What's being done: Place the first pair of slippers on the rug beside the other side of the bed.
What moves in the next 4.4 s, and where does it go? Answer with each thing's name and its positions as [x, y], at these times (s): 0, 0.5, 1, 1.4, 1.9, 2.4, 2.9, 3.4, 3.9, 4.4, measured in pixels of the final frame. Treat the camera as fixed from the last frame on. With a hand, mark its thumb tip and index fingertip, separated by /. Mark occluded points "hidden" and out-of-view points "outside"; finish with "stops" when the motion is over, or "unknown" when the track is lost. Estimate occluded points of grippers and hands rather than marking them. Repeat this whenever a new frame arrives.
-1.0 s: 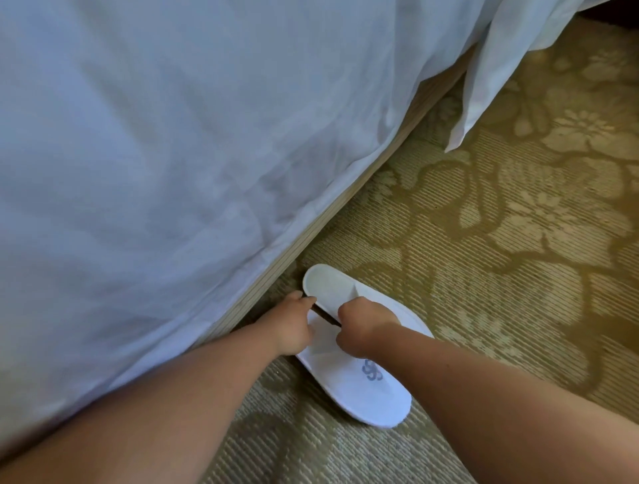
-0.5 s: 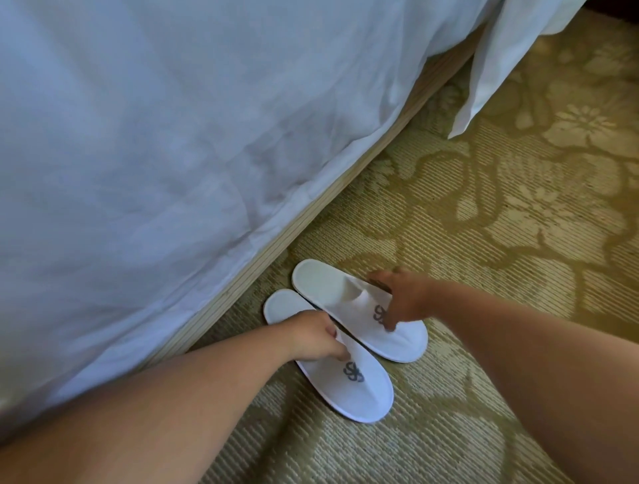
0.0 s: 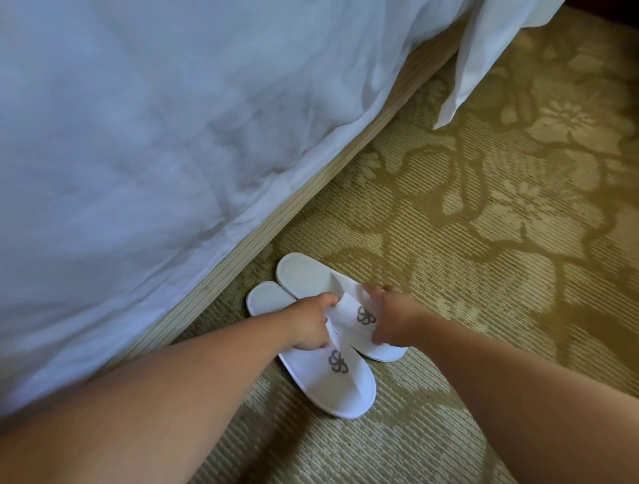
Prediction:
left hand: [328, 342]/[335, 298] [351, 299]/[338, 288] [359, 297]/[342, 294] [329, 207]/[305, 225] [321, 207]/[293, 232] [320, 208]/[293, 232] [321, 211]/[294, 233] [317, 218]/[291, 238] [301, 239]/[273, 257] [295, 244]/[268, 260]
right hand: [375, 332]/[365, 287] [422, 286]/[421, 330] [412, 298]/[403, 350] [415, 293]/[415, 338] [421, 292]/[418, 341] [415, 298]/[408, 348] [414, 299]/[405, 349] [417, 300]/[417, 348] [390, 325]/[393, 374] [386, 338]/[382, 389]

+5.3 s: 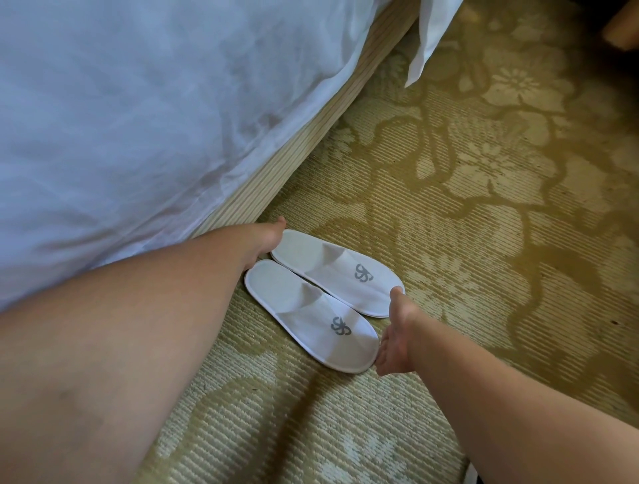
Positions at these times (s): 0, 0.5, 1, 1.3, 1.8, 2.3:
right hand: [388, 286]/[382, 339] [392, 290]/[390, 343] [391, 286]/[382, 335] [391, 289]/[383, 338] [391, 298]/[379, 337] [389, 296]/[375, 334]

